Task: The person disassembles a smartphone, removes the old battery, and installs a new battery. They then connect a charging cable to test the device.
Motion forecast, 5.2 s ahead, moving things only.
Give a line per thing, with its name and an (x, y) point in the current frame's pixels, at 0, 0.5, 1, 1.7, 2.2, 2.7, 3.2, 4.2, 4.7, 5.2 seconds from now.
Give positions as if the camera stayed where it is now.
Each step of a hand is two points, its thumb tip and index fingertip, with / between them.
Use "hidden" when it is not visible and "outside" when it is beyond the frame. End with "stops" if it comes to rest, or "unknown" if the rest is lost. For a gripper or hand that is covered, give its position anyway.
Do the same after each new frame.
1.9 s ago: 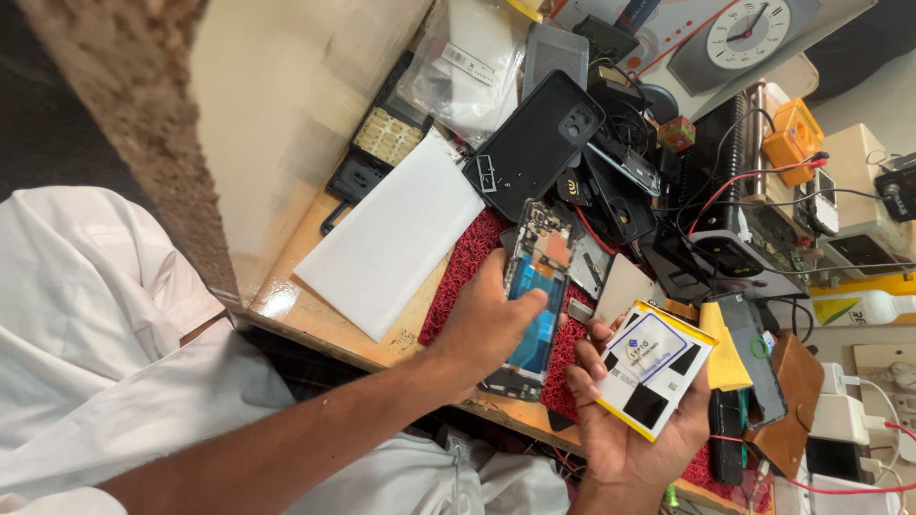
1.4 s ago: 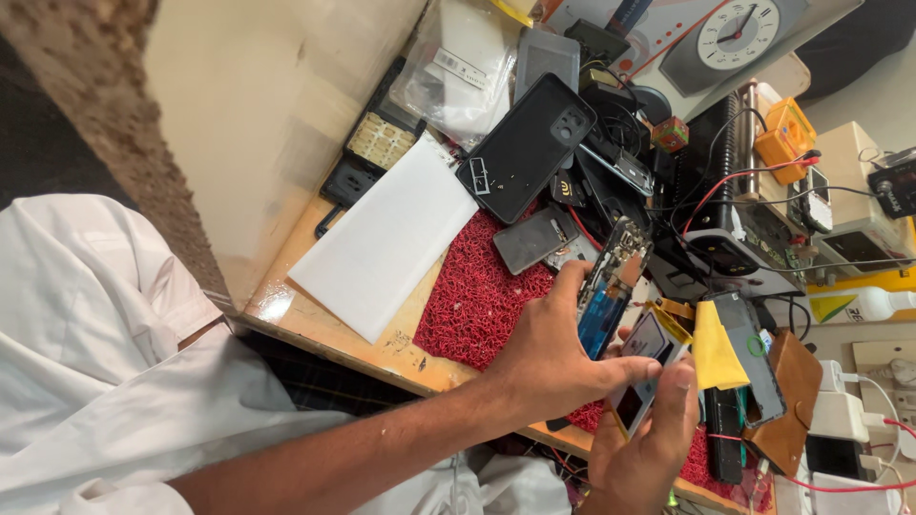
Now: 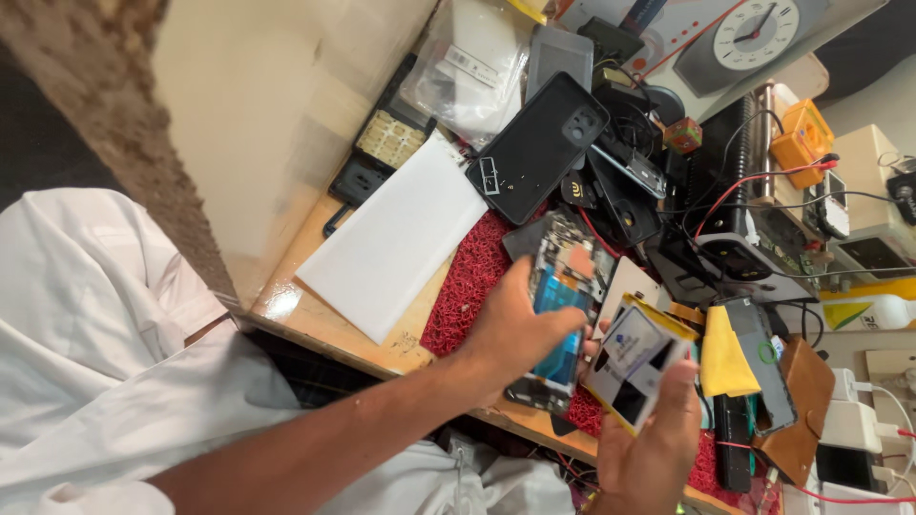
opened smartphone body: (558, 312) (547, 307) (508, 292) stops
white battery with yellow edges: (638, 365) (626, 361) (626, 351) (623, 358) (631, 356) (638, 356) (643, 359) (630, 362) (617, 359) (615, 360)
small white sticker with blue border: (633, 345) (630, 344) (619, 332) (619, 342) (625, 341) (630, 341) (632, 349) (569, 265) (503, 241) (493, 250)
left hand: (578, 315)/(571, 280) (534, 301)/(527, 268) (607, 336)/(598, 302) (605, 337)/(596, 327) (611, 336)/(604, 310) (615, 334)/(611, 302) (612, 340)/(605, 332) (554, 262)/(547, 243) (500, 271)/(490, 206) (489, 276)/(479, 235)
right hand: (686, 363)/(642, 327) (619, 368)/(627, 331) (604, 358)/(629, 328) (602, 368)/(623, 340) (609, 369)/(638, 336) (614, 368)/(645, 333) (617, 369)/(651, 335) (685, 367)/(651, 324) (672, 367)/(630, 319) (667, 363)/(618, 317)

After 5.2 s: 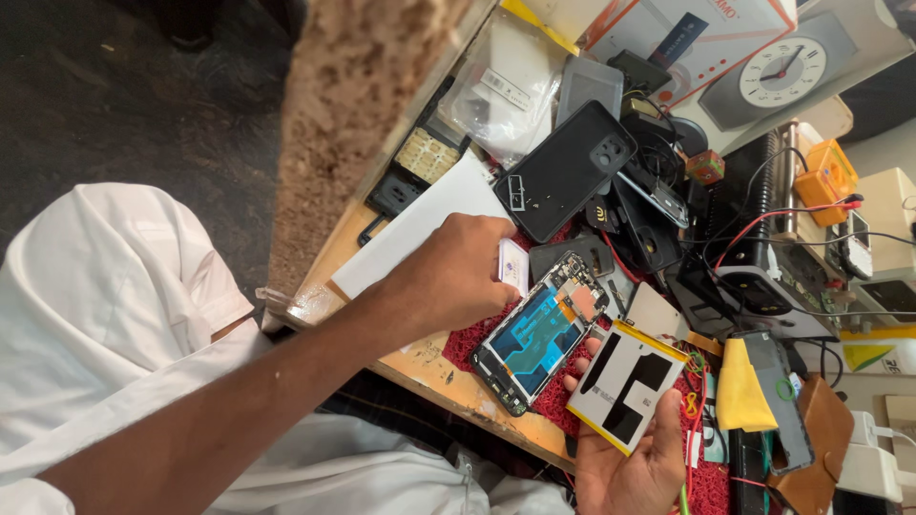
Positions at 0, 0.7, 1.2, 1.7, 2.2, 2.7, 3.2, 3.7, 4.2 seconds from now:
opened smartphone body: (540, 333) (557, 330) (564, 329) (568, 318) (564, 305) (566, 304) (568, 314) (576, 315) (565, 315)
white battery with yellow edges: (627, 386) (627, 391) (618, 381) (623, 374) (618, 343) (596, 367) hidden hidden hidden
small white sticker with blue border: (512, 267) (480, 251) stops
left hand: (506, 293)/(498, 252) (527, 337)/(521, 306) (549, 319)/(530, 311) (566, 296)/(561, 275) (555, 272)/(569, 262) (559, 260)/(574, 261) (568, 270)/(582, 279) (572, 299)/(582, 267) (568, 293)/(578, 270)
right hand: (680, 392)/(632, 343) (669, 377)/(630, 350) (655, 369)/(627, 347) (650, 358)/(633, 347) (603, 341)/(630, 333) (601, 355)/(620, 343) (580, 378)/(566, 358) (583, 383)/(572, 367) (629, 386)/(618, 366)

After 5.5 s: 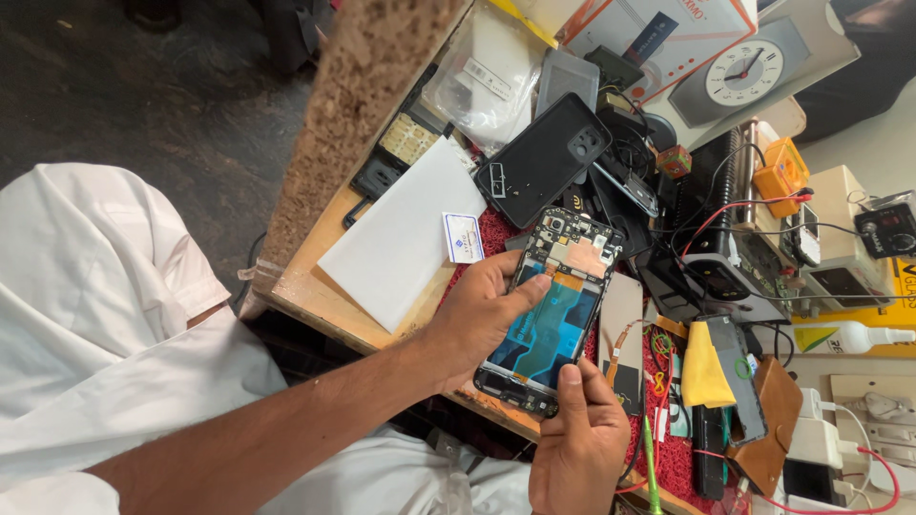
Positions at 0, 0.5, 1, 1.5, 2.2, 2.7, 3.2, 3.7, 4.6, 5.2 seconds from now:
opened smartphone body: (550, 312) (559, 305) (546, 302) (523, 272) (532, 283) (535, 293) (528, 289) (530, 302) (565, 325) (561, 333)
white battery with yellow edges: hidden hidden hidden (566, 344) (563, 319) (543, 318) (530, 308) (526, 323) (551, 351) (547, 359)
left hand: (548, 277)/(564, 279) (554, 274)/(572, 273) (550, 302)/(569, 277) (528, 274)/(540, 246) (534, 279)/(550, 258) (514, 262)/(550, 260) (538, 282)/(551, 266) (536, 291)/(554, 274) (567, 340)/(576, 300) (563, 346)/(570, 299)
right hand: (572, 368)/(558, 351) (552, 365)/(548, 343) (547, 361)/(535, 340) (545, 361)/(581, 323) (538, 328)/(584, 307) (513, 320)/(557, 305) (561, 331)/(582, 310) (572, 347)/(569, 343) (609, 311)/(598, 296) (605, 320)/(594, 308)

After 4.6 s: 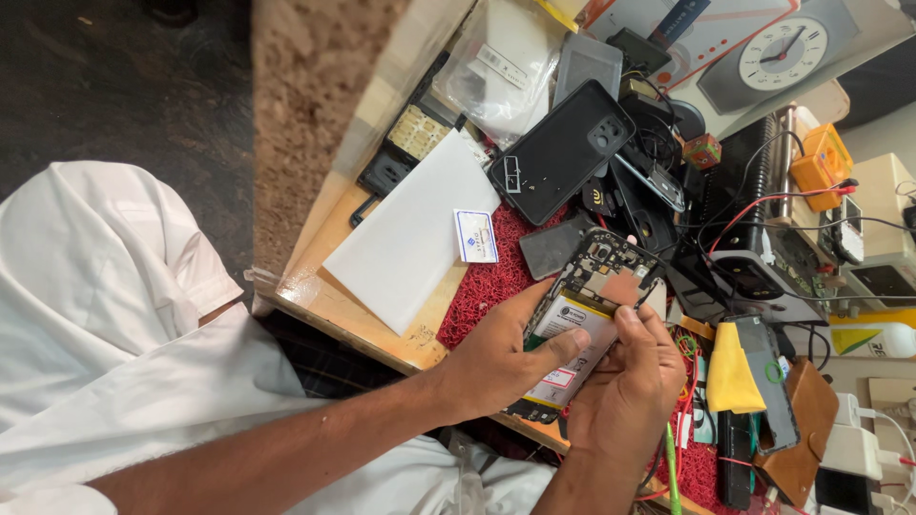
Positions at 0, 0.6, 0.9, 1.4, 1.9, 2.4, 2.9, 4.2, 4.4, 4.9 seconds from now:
opened smartphone body: (582, 323) (578, 332) (580, 334) (541, 320) (502, 325) (481, 296) (495, 311) (473, 308) (501, 319) (521, 335)
white battery with yellow edges: (568, 351) (564, 358) (564, 361) (537, 344) (497, 346) (476, 320) (488, 329) (469, 332) (494, 343) (514, 356)
left hand: (585, 339)/(595, 297) (581, 346)/(588, 297) (579, 332)/(589, 305) (544, 292)/(565, 292) (503, 293)/(525, 292) (494, 279)/(493, 252) (522, 289)/(520, 281) (498, 266)/(491, 250) (527, 294)/(527, 283) (540, 314)/(541, 296)
right hand: (630, 309)/(618, 294) (626, 319)/(613, 306) (621, 319)/(613, 308) (607, 407)/(621, 371) (457, 417)/(460, 372) (499, 477)/(505, 432) (587, 493)/(589, 476) outside outside (559, 312)/(554, 304)

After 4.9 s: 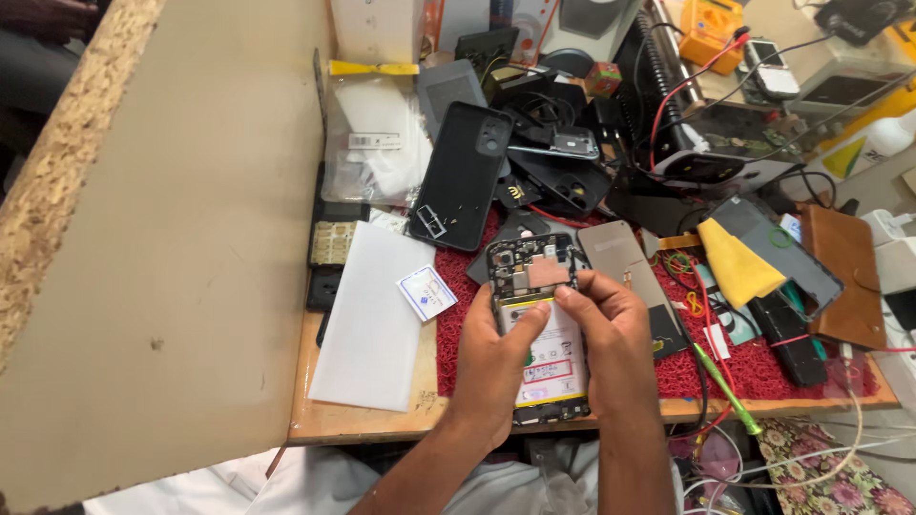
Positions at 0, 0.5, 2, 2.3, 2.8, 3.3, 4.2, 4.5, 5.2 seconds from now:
opened smartphone body: (541, 329) (555, 328) (555, 374) (555, 375) (542, 363) (537, 370) (542, 378) (545, 380) (542, 387)
left hand: (544, 304)/(539, 286) (525, 301)/(553, 304) (520, 321)/(568, 330) (536, 325)/(568, 331) (539, 328)/(558, 314) (535, 338)/(554, 326) (550, 351)/(571, 342) (550, 354)/(576, 343) (543, 351)/(571, 342)
right hand: (563, 290)/(556, 285) (583, 284)/(578, 283) (586, 420)/(533, 390) (582, 417)/(515, 401) (607, 373)/(588, 363) (592, 377)/(587, 380) (592, 391)/(594, 396) (595, 391)/(594, 394) (590, 397)/(591, 401)

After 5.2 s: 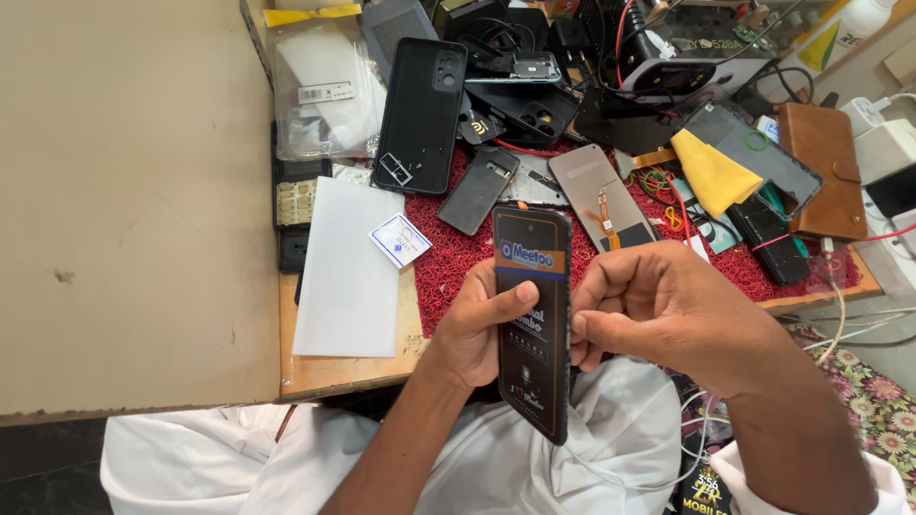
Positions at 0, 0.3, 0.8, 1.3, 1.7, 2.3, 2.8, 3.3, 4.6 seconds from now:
opened smartphone body: (532, 322) (531, 323) (539, 318) (536, 325) (531, 328) (550, 345) (579, 391) (569, 393) (556, 401)
left hand: (529, 287)/(556, 276) (527, 284)/(549, 276) (534, 286)/(559, 276) (530, 288)/(557, 287) (520, 287)/(543, 292) (558, 362)/(559, 328) (573, 432)/(543, 397) (530, 432)/(503, 424) (558, 476)/(581, 434)
right hand: (579, 325)/(582, 329) (571, 329)/(574, 330) (580, 327)/(586, 331) (576, 332)/(581, 335) (567, 328)/(570, 335) (568, 361)/(589, 318) (596, 366)/(634, 332) (596, 361)/(616, 337) (581, 370)/(602, 350)

